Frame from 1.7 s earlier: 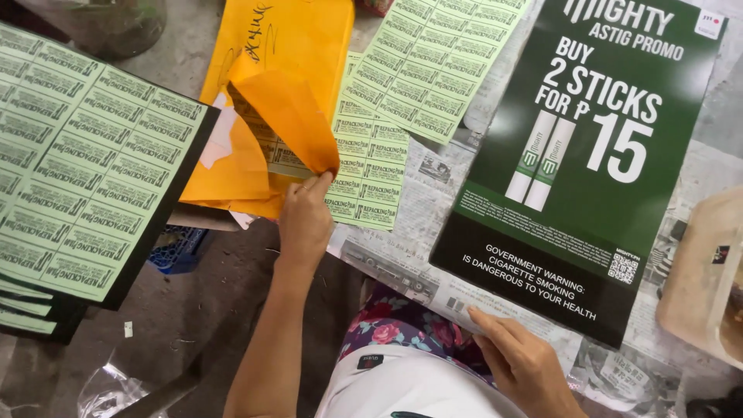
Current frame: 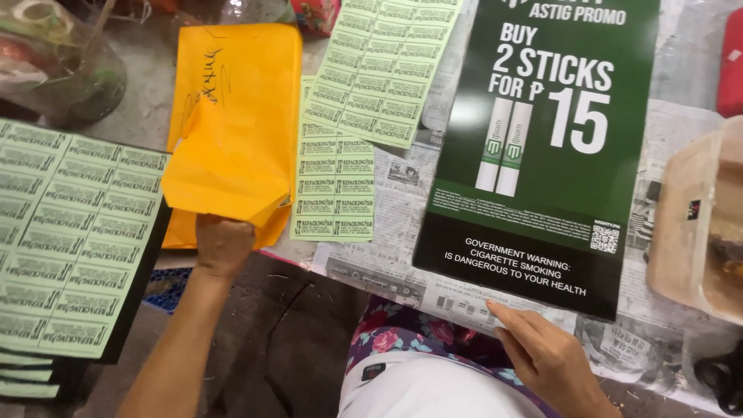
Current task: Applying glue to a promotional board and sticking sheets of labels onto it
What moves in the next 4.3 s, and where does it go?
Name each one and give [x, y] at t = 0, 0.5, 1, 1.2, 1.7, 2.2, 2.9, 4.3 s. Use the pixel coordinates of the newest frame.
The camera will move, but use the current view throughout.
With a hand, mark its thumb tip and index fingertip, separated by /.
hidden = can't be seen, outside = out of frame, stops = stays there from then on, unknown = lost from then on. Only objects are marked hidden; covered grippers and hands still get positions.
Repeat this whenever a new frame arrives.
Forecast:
green label sheet: hidden hidden [107, 124] [234, 150] [340, 201] [341, 203] [343, 189] [342, 197]
right hand: [499, 336]/[490, 305] [473, 340]/[462, 309] [485, 351]/[475, 323] [484, 349]/[475, 319] [453, 343]/[441, 314] [484, 333]/[475, 305] [395, 266]/[407, 230] [418, 285]/[419, 252]

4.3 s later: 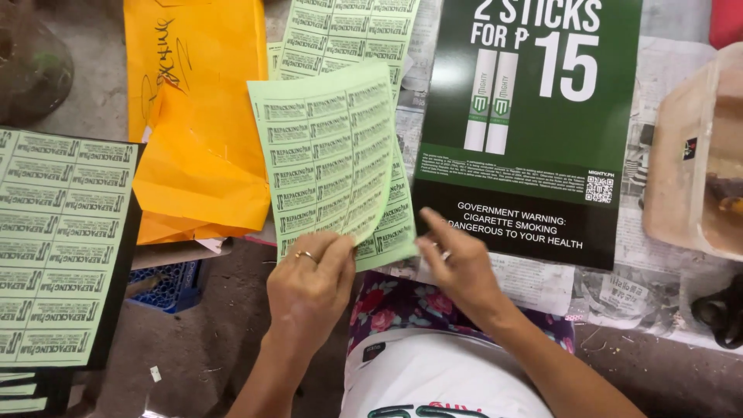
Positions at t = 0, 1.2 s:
green label sheet: [325, 160] [540, 183]
left hand: [352, 245]/[355, 241] [438, 146]/[444, 141]
right hand: [416, 248]/[413, 215] [674, 219]/[621, 200]

